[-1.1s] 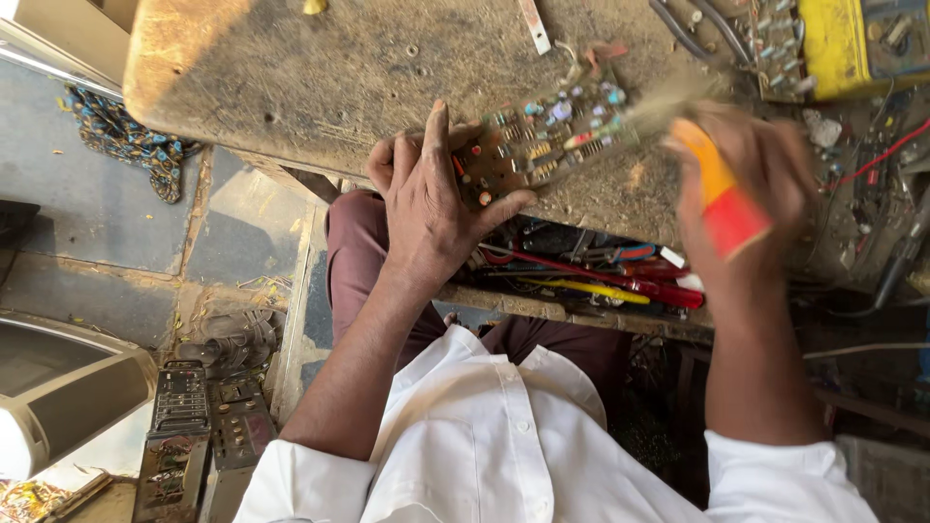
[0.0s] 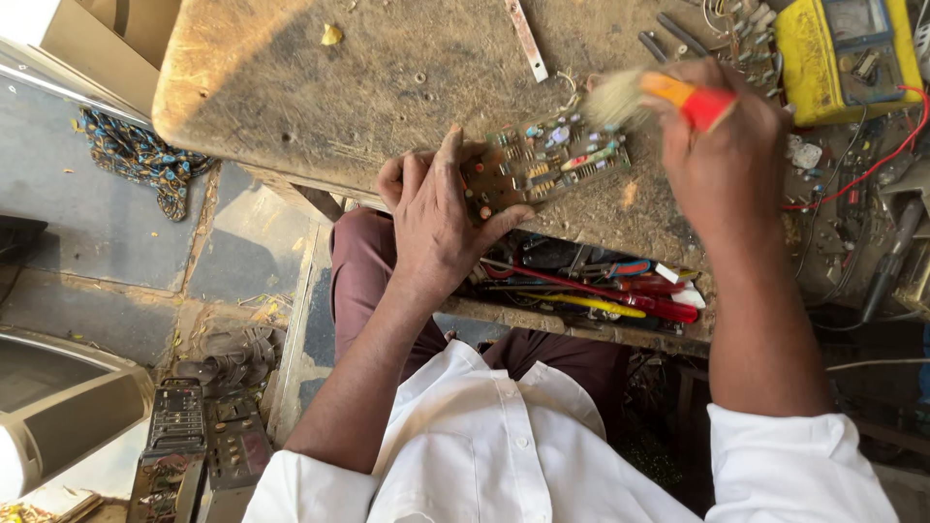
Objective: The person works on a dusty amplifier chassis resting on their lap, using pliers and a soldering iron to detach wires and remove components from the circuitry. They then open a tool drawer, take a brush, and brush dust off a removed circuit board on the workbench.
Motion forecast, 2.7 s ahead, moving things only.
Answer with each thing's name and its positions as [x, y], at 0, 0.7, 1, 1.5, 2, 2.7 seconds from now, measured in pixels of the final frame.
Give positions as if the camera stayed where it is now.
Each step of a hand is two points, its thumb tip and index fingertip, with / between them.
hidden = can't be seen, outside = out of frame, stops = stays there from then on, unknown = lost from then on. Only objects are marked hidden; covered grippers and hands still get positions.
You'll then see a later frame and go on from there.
paintbrush with yellow and red handle: [663, 93] [734, 85] [687, 68] [660, 116] [637, 92] [648, 110]
right hand: [647, 104]/[651, 98] [668, 72]/[698, 64] [637, 68]/[668, 14] [616, 103]/[649, 50] [617, 100]/[644, 49] [626, 107]/[650, 64]

